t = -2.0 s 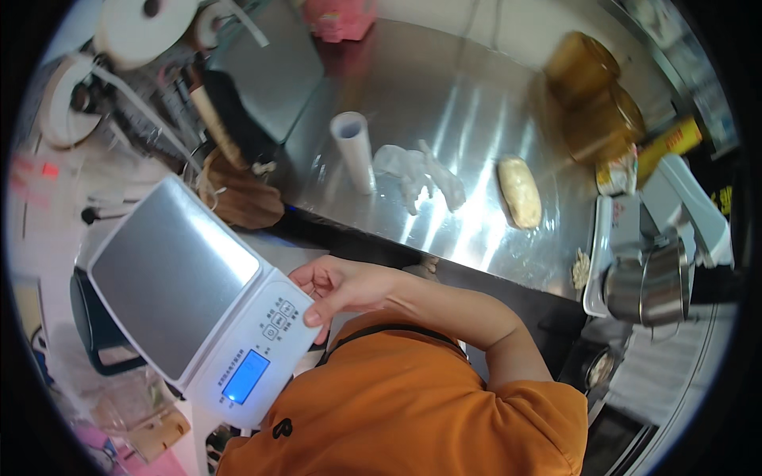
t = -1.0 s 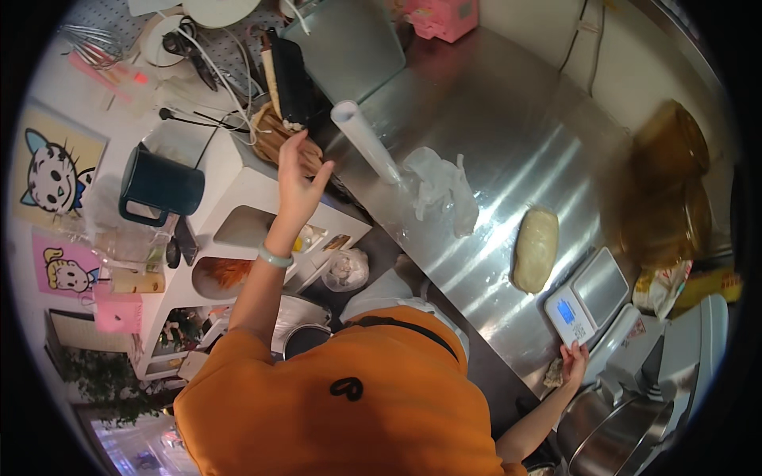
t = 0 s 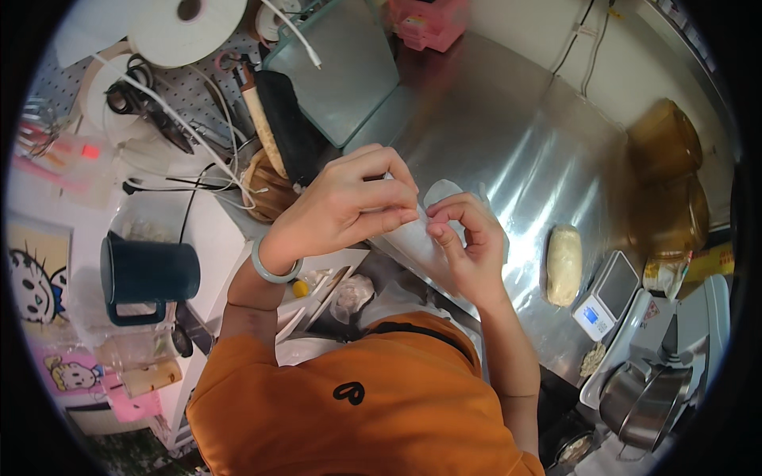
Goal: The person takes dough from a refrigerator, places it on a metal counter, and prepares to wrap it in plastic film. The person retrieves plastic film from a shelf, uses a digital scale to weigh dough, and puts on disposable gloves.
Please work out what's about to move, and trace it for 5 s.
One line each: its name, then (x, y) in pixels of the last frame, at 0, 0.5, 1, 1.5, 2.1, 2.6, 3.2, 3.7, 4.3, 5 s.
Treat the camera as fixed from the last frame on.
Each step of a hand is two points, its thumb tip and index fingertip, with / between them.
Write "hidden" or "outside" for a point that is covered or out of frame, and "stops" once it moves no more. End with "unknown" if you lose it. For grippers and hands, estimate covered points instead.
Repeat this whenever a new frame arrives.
roll of plastic film: (423, 244) (467, 277) (498, 268) (530, 293) (542, 298) (569, 300) (548, 275) (579, 251) (537, 254) (506, 227)
sheet of plastic film: hidden hidden hidden hidden hidden hidden hidden (643, 200) (588, 222) (550, 228)
small patterned beige cloth: (592, 361) (592, 361) (585, 355) (627, 285) (627, 311) (603, 343) stops
left hand: (409, 217)/(406, 204) (457, 225)/(456, 207) (494, 210)/(484, 203) (539, 251)/(535, 242) (553, 265)/(554, 255) (601, 282)/(604, 274) (574, 275)/(579, 207) (593, 252)/(592, 244) (569, 188)/(566, 209) (537, 174)/(527, 186)
right hand: (433, 226)/(438, 218) (488, 253)/(488, 247) (585, 356)/(592, 351) (620, 293)/(622, 293) (619, 319)/(619, 320) (583, 307)/(587, 294) (573, 285)/(580, 286) (623, 241)/(614, 250) (578, 249)/(570, 250) (553, 250)/(543, 265)

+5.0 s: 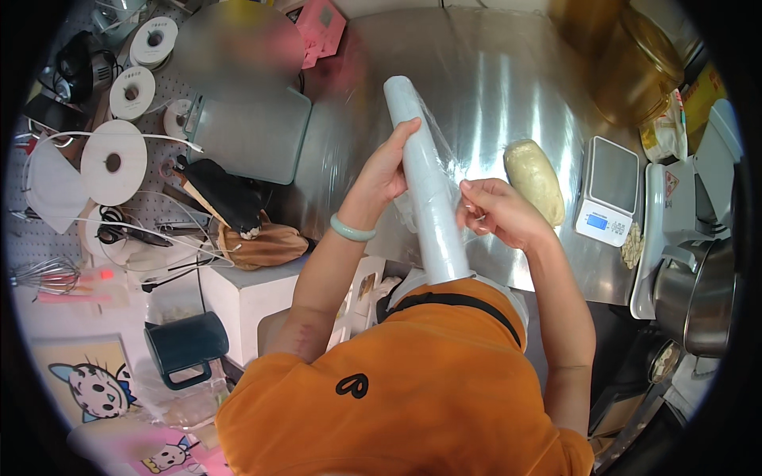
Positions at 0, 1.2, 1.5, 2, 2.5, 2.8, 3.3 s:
roll of plastic film: (426, 181) (510, 197) (580, 183) (578, 152) (571, 153) (572, 151) (566, 144)
sheet of plastic film: (448, 161) (584, 181) (631, 201) (614, 178) (610, 181) (615, 174) hidden
left hand: (414, 118)/(424, 132) (493, 144)/(508, 152) (584, 137)/(583, 146) (599, 126)/(587, 132) (595, 134)/(568, 125) (595, 135)/(566, 124) (579, 132)/(575, 137)
right hand: (463, 181)/(464, 201) (645, 151)/(637, 164) (685, 191)/(681, 197) (659, 203)/(658, 207) (652, 214)/(654, 215) (594, 164)/(608, 145) unknown

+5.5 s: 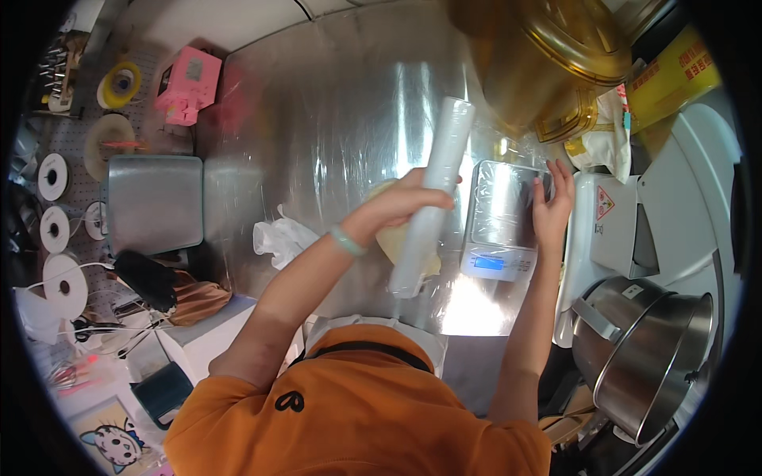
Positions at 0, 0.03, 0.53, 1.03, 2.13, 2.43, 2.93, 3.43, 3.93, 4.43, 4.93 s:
roll of plastic film: (433, 198) (444, 197) (464, 163) (464, 163) (454, 190) (451, 208) (381, 229) (316, 264) (229, 274) hidden hidden
left hand: (441, 198)/(449, 175) (457, 198)/(464, 178) (480, 162)/(482, 157) (478, 158)/(487, 150) (469, 184)/(473, 179) (463, 205)/(469, 196) (382, 215)/(397, 204) (305, 253)/(326, 233) (205, 264)/(214, 215) (137, 359)/(106, 299) (224, 285)/(229, 271)
right hand: (530, 182)/(545, 162) (538, 179)/(549, 161) (545, 161)/(546, 167) (558, 178)/(556, 170) (546, 228)/(547, 221) (538, 249)/(545, 239) (475, 199)/(512, 171) (487, 207)/(519, 179) (311, 370)/(310, 302) unknown

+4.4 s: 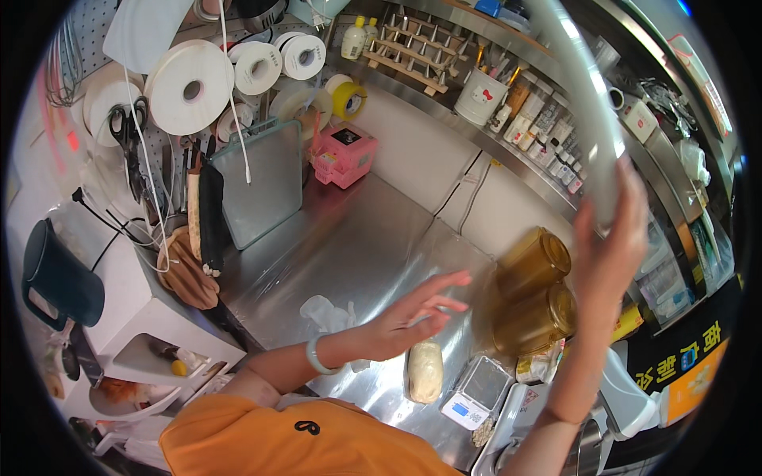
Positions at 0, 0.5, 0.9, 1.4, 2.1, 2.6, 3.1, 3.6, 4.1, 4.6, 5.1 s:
roll of plastic film: (589, 107) (671, 98) (636, 86) hidden hidden hidden hidden hidden hidden hidden hidden
translucent disposable glove: hidden (354, 334) (354, 334) (354, 334) (352, 355) (350, 403) (357, 465) (350, 473) (314, 454) (295, 429) (297, 427)
left hand: (444, 319)/(461, 273) (314, 317)/(323, 312) (314, 317)/(323, 310) (302, 327)/(304, 318) (341, 369)/(343, 350) (341, 393)/(343, 387) (363, 461)/(358, 455) (358, 459)/(354, 452) (332, 463)/(329, 460) (328, 463)/(322, 455) (311, 451)/(312, 450)
right hand: (589, 201)/(616, 158) (695, 129)/(706, 105) (629, 73)/(646, 61) (511, 212)/(512, 182) (364, 363)/(361, 365) (366, 410)/(366, 408) outside/(353, 473) (380, 456)/(365, 452) (334, 470)/(328, 459) (338, 443)/(331, 434) (332, 423)/(320, 414)

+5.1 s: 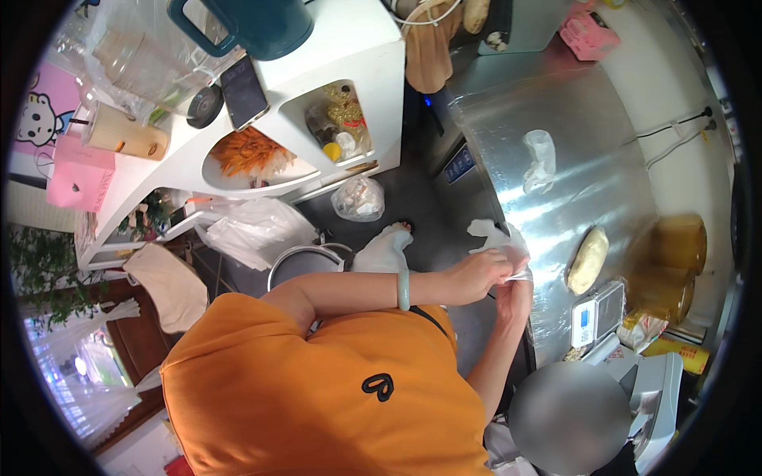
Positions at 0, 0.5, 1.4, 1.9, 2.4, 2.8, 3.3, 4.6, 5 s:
translucent disposable glove: (500, 244) (572, 245) (664, 286) (652, 308) hidden hidden hidden hidden hidden
translucent disposable glove: (539, 159) (539, 159) (539, 159) (539, 159) (539, 159) (539, 159) (539, 159) (573, 276) (580, 284)
left hand: (498, 279)/(502, 278) (554, 278)/(555, 273) (639, 338)/(637, 330) (611, 355)/(615, 349) (603, 324)/(607, 322) (587, 308)/(589, 306) (563, 208)/(565, 204) (589, 265)/(588, 259) (579, 287)/(583, 291)
right hand: (526, 256)/(513, 243) (585, 253)/(571, 223) (672, 296)/(674, 262) (678, 308)/(682, 267) (626, 278)/(623, 255) (611, 247)/(607, 229) (575, 141)/(570, 142) (586, 292)/(593, 283) (587, 291)/(612, 280)

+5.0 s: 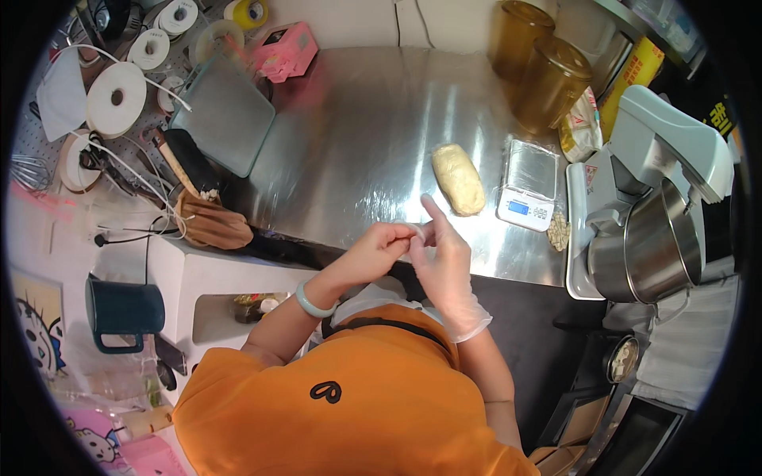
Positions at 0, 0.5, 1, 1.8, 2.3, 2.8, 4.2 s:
translucent disposable glove: (420, 236) (406, 163) (408, 165) (395, 138) (498, 149) hidden hidden
left hand: (411, 245)/(425, 238) (389, 171)/(408, 168) (388, 147)/(420, 145) (389, 106)/(411, 99) (537, 115)/(549, 118) (437, 61)/(536, 83) (590, 305)/(599, 352)
right hand: (419, 239)/(425, 202) (388, 221)/(388, 205) (378, 218)/(378, 214) (371, 211)/(369, 204) (430, 171)/(434, 174) (465, 192)/(437, 190) (506, 364)/(498, 358)

